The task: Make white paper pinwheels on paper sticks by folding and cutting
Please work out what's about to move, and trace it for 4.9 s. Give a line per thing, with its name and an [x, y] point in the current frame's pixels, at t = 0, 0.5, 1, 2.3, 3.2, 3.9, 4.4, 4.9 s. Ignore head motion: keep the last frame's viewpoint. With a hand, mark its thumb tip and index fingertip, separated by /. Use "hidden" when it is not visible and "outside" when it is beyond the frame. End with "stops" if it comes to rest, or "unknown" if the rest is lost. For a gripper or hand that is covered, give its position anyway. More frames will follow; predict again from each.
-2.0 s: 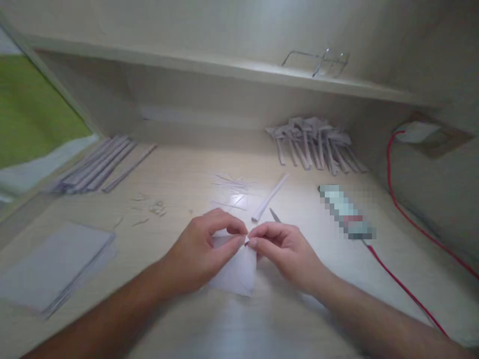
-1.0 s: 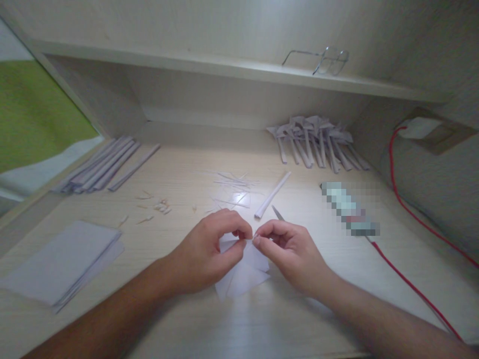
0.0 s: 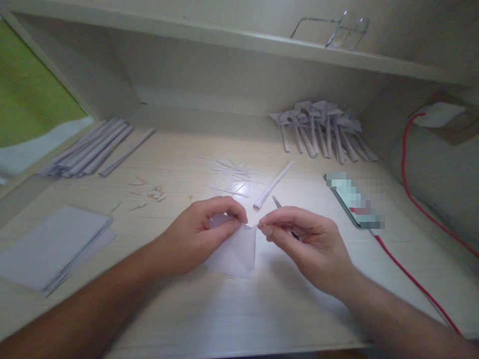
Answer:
white paper pinwheel head: [235, 249] [233, 254] [232, 255] [230, 266] [233, 263] [235, 244] [236, 242] [239, 240]
small toothpick pin: [257, 226] [252, 227] [251, 230] [247, 235] [250, 236] [254, 231] stops
left hand: [241, 221]/[248, 227] [238, 224]/[244, 230] [243, 227]/[247, 233] [244, 231]/[249, 236] [247, 236]/[251, 239] [231, 213]/[232, 212] [237, 216]/[244, 222] [240, 222]/[248, 227]
right hand: [266, 229]/[260, 227] [256, 232]/[251, 231] [256, 234]/[251, 235] [255, 242]/[248, 240] [252, 243]/[254, 235] [260, 238]/[254, 233] stops

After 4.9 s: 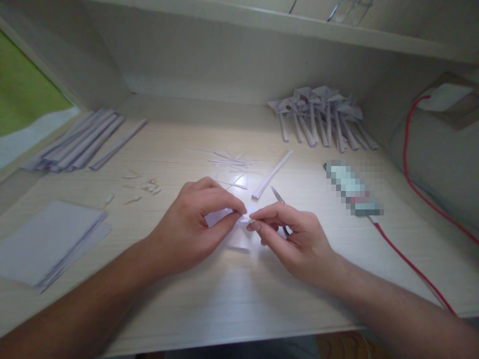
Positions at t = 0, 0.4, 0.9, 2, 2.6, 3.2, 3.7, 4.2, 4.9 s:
white paper pinwheel head: [237, 230] [238, 232] [240, 235] [237, 224] [234, 218] [234, 219] [235, 220] [242, 231] [236, 222]
left hand: [238, 212]/[246, 217] [239, 214]/[249, 217] [240, 219]/[252, 218] [243, 222]/[252, 225] [244, 220]/[251, 227] [241, 220]/[255, 227] [242, 220]/[250, 226] [246, 220]/[251, 227] [243, 218]/[256, 226]

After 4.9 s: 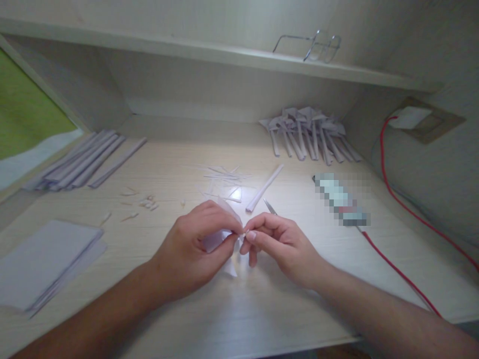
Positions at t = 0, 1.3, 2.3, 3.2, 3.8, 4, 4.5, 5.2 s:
white paper pinwheel head: [229, 236] [225, 230] [227, 250] [224, 253] [224, 261] [227, 255] [227, 249] [234, 243]
small toothpick pin: [243, 234] [237, 242] hidden hidden hidden hidden hidden hidden
left hand: [236, 232]/[247, 240] [220, 209]/[225, 206] [233, 231]/[240, 235] [238, 234]/[239, 239] [234, 233]/[237, 238] [236, 235]/[239, 237] [239, 240]/[246, 240] [233, 235]/[240, 238]
right hand: [246, 235]/[244, 239] [250, 250]/[237, 245] [244, 234]/[240, 238] [249, 239]/[241, 239] stops

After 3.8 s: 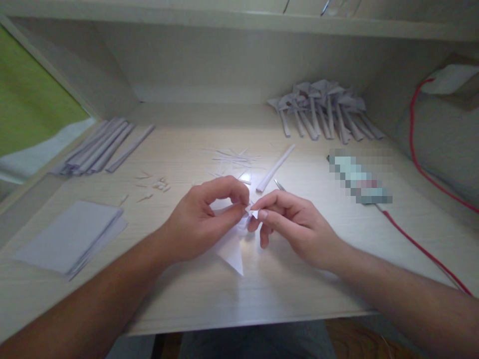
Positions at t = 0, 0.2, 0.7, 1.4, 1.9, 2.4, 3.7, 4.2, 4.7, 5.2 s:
white paper pinwheel head: [237, 231] [239, 226] [239, 221] [246, 215] [249, 206] [242, 204] [247, 222] [248, 223] stops
left hand: [245, 205]/[249, 210] [248, 207]/[251, 209] [252, 212]/[258, 212] [245, 209]/[252, 211] [246, 210]/[251, 213] [230, 189]/[234, 183] [243, 207]/[253, 208] [246, 209]/[254, 210] [245, 214]/[256, 214] [249, 213]/[256, 212]
right hand: [258, 211]/[254, 213] [258, 212]/[255, 213] [260, 211]/[257, 212] [259, 214]/[257, 204] [258, 224]/[258, 222] [259, 213]/[262, 213] [262, 217]/[261, 220] stops

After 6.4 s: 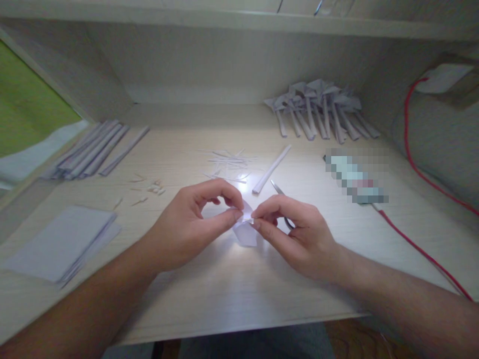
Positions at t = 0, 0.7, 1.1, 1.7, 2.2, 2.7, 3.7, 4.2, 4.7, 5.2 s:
white paper pinwheel head: [242, 225] [244, 223] [245, 219] [245, 215] [246, 215] [239, 210] [253, 202] [251, 200] [259, 197] [260, 203]
left hand: [243, 212]/[247, 214] [240, 215]/[246, 219] [237, 216]/[248, 216] [236, 219]/[247, 218] [238, 217]/[245, 217] [243, 221]/[252, 196] [260, 218]/[272, 205] [242, 203]/[243, 196] [250, 196]/[246, 197] [253, 201]/[257, 203]
right hand: [256, 222]/[254, 222] [257, 220]/[253, 220] [257, 219]/[254, 220] [256, 220]/[253, 219] [255, 222]/[254, 223] [258, 218]/[259, 207] [271, 208]/[262, 204] [272, 205]/[265, 202] [272, 202]/[269, 203] [271, 205]/[264, 208]

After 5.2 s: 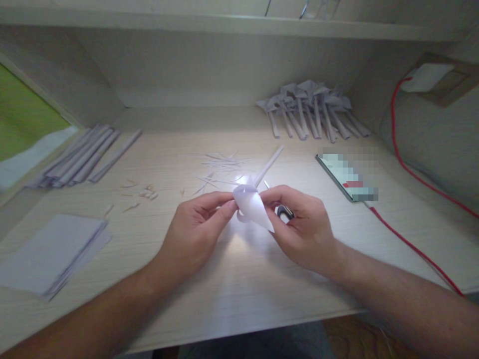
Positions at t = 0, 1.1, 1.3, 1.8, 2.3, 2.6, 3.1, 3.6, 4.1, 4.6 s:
white paper pinwheel head: [251, 205] [253, 215] [253, 213] [255, 214] [254, 214] [251, 213] [248, 216] [248, 204] [251, 202] [256, 198]
left hand: [244, 204]/[249, 205] [238, 212]/[237, 216] [239, 221]/[241, 220] [238, 220]/[243, 214] [239, 223]/[242, 220] [235, 218]/[241, 219] [229, 213]/[238, 208] [239, 209]/[256, 202] [239, 212]/[245, 199] [248, 212]/[254, 205]
right hand: [262, 207]/[254, 210] [254, 213]/[248, 209] [257, 209]/[248, 208] [253, 218]/[250, 208] [258, 210]/[253, 208] [255, 213]/[250, 206] [257, 225]/[254, 219] [266, 215]/[254, 214] [261, 222]/[253, 222] [265, 215]/[261, 216]

